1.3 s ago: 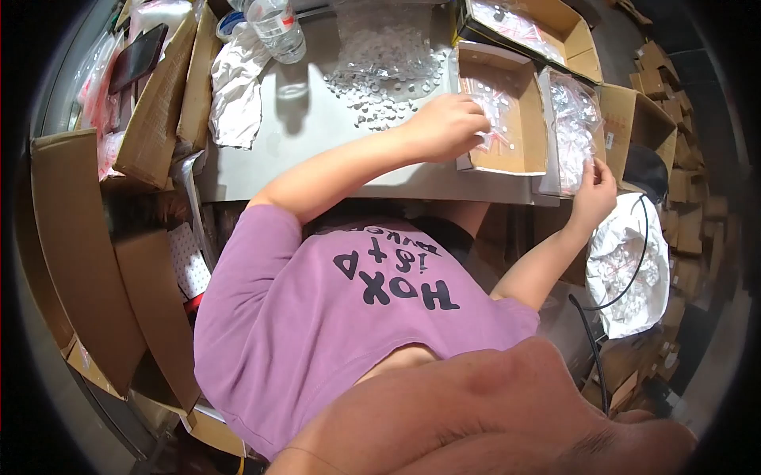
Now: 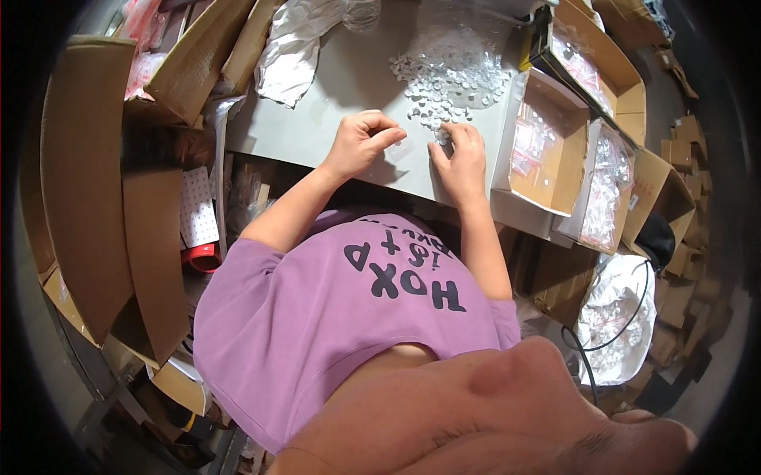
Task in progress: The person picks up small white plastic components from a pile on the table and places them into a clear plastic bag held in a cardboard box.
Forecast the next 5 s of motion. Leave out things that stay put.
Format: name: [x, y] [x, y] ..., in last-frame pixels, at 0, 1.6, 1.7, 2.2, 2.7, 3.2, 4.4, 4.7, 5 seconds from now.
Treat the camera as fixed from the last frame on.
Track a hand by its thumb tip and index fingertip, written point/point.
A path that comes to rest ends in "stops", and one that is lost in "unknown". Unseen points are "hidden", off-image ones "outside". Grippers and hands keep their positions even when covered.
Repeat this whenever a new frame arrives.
small clear zip bag: [396, 146] [420, 159] [422, 158] [434, 157] [438, 154] [447, 158] [463, 168] [493, 179] [608, 231]
left hand: [401, 133]/[399, 135] [430, 163]/[428, 149] [430, 164]/[429, 149] [437, 165]/[436, 150] [439, 168]/[441, 151] [440, 175]/[445, 158] [459, 164]/[457, 161] [482, 171]/[481, 165] [527, 178]/[534, 176]
right hand: [436, 147]/[446, 128] [451, 142]/[453, 132] [454, 143]/[457, 134] [448, 161]/[440, 147] [459, 165]/[449, 146] [457, 165]/[462, 158] [473, 170]/[476, 163] [514, 181]/[515, 176] [608, 225]/[612, 225]

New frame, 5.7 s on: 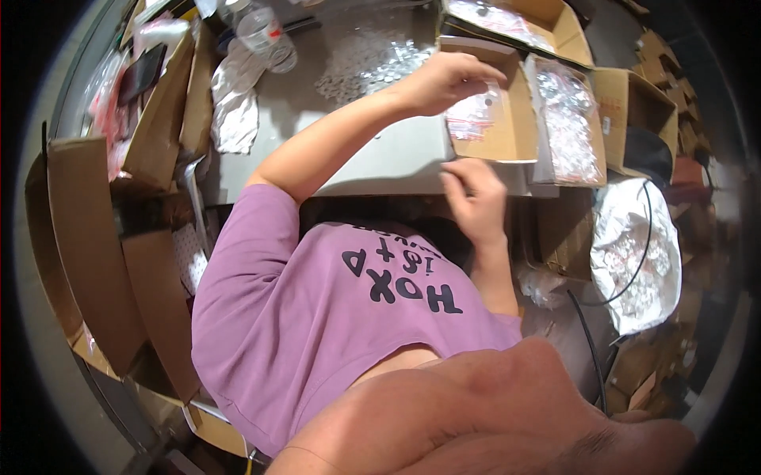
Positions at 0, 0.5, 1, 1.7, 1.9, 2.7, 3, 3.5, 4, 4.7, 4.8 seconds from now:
small clear zip bag: [491, 94] [339, 146] [358, 167] [372, 156] [372, 153] [368, 150] [382, 159] [392, 159] [414, 159] [592, 161] [585, 162]
left hand: [480, 88]/[494, 85] [338, 137]/[338, 139] [361, 156]/[360, 156] [380, 159]/[377, 143] [380, 159]/[380, 142] [375, 156]/[370, 142] [385, 168]/[386, 151] [395, 173]/[401, 151] [410, 157]/[410, 154] [461, 136]/[461, 127] [472, 130]/[472, 119]
right hand: [451, 175]/[453, 167] [400, 121]/[394, 98] [395, 114]/[395, 108] [383, 150]/[378, 141] [383, 153]/[375, 143] [413, 162]/[408, 154] [398, 156]/[394, 145] [404, 165]/[403, 158] [420, 163]/[424, 155] [590, 158]/[592, 157] [588, 159]/[591, 159]

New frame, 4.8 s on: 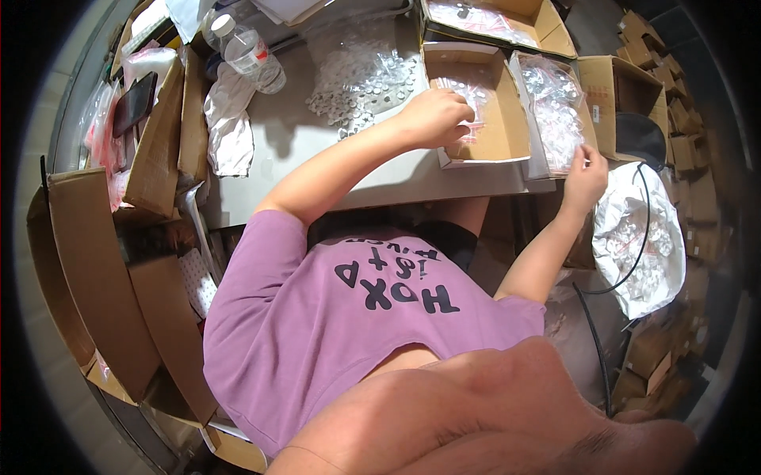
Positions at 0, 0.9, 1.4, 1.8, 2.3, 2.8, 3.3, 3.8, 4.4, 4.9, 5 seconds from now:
small clear zip bag: hidden [481, 95] [371, 105] [332, 156] [337, 158] [352, 172] [358, 174] [359, 172] [367, 177] [376, 173] [378, 172]
left hand: [464, 131]/[463, 121] [473, 93]/[485, 87] [367, 98]/[366, 105] [331, 147]/[335, 145] [337, 152]/[338, 155] [349, 165]/[354, 161] [365, 171]/[358, 168] [371, 176]/[363, 165] [375, 180]/[370, 166] [386, 179]/[383, 164] [387, 180]/[385, 163]
right hand: [581, 149]/[584, 149] [548, 141]/[548, 142] [405, 173]/[403, 155] [371, 153]/[367, 127] [381, 158]/[376, 134] [378, 157]/[375, 148] [388, 158]/[384, 153] [386, 155]/[382, 139] [388, 157]/[387, 153] [388, 172]/[379, 163] [390, 172]/[379, 162]

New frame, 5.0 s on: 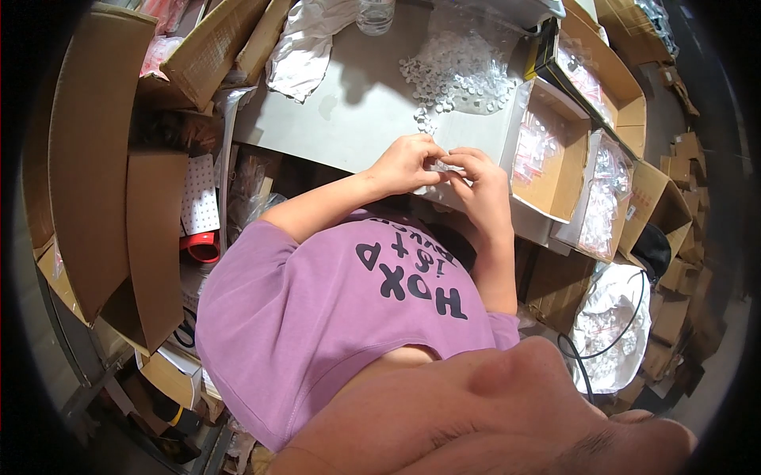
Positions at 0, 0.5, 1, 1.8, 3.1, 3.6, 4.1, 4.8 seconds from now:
small clear zip bag: [438, 166] [442, 163] [459, 170] [478, 183] [487, 187] [538, 206] [590, 244] hidden
left hand: [440, 177]/[444, 160] [445, 176]/[449, 161] [452, 183]/[467, 166] [477, 176]/[478, 171] [486, 182]/[484, 178] [516, 179]/[511, 172] [518, 144]/[518, 138] [543, 157]/[545, 150]
right hand: [452, 174]/[447, 159] [466, 178]/[453, 158] [469, 181]/[474, 174] [487, 188]/[494, 175] [499, 192]/[499, 187] [547, 216]/[549, 215] [589, 235]/[596, 238] [539, 202]/[545, 201]

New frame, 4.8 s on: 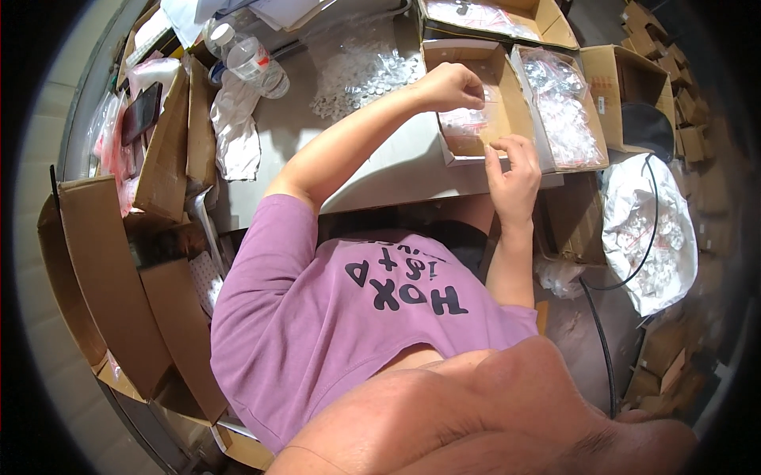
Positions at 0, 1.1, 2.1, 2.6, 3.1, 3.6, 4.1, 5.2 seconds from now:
small clear zip bag: [487, 96] [324, 166] [354, 179] [373, 172] [380, 162] [380, 158] [382, 155] [340, 160]
left hand: [477, 107]/[477, 100] [319, 159]/[320, 163] [361, 173]/[361, 167] [386, 182]/[375, 161] [389, 171]/[381, 160] [390, 166]/[383, 155] [392, 163]/[383, 152] [354, 165]/[342, 153]
right hand: [489, 149]/[495, 146] [372, 153]/[369, 138] [388, 158]/[386, 149] [404, 151]/[400, 142] [390, 161]/[384, 152] [391, 159]/[385, 145] [416, 153]/[413, 141] [371, 151]/[370, 141]

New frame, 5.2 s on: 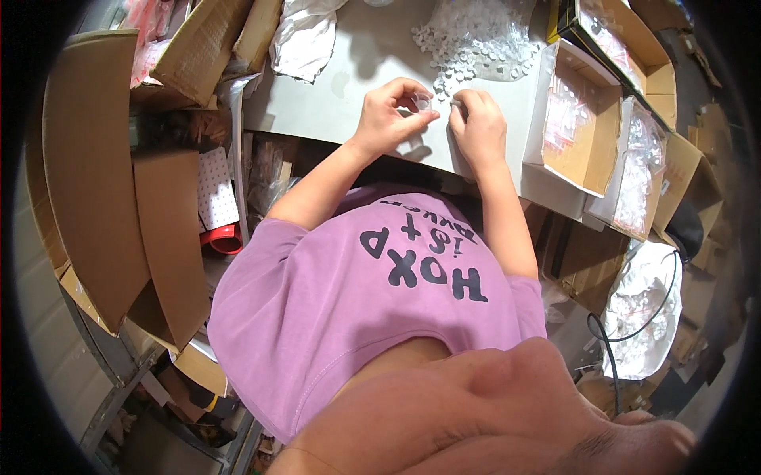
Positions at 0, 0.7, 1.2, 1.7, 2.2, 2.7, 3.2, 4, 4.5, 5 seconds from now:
small clear zip bag: [422, 103] [470, 126] [496, 155] [502, 157] [517, 160] [538, 172] [633, 220] hidden hidden hidden
small clear zip bag: hidden hidden hidden hidden hidden hidden hidden [582, 118] [531, 62] [403, 107]
left hand: [436, 115]/[427, 96] [473, 138]/[474, 118] [496, 148]/[498, 147] [504, 162]/[504, 155] [515, 152]/[509, 147] [537, 161]/[532, 157] [548, 113]/[552, 112] [570, 121]/[571, 107] [536, 61]/[531, 53] [406, 104]/[410, 102]
right hand: [453, 107]/[458, 98] [478, 138]/[484, 129] [503, 163]/[507, 159] [518, 166]/[525, 155] [530, 168]/[536, 160] [552, 179]/[554, 175] [631, 210]/[637, 211] [597, 182]/[601, 179] [479, 151]/[480, 140] [445, 112]/[445, 88]

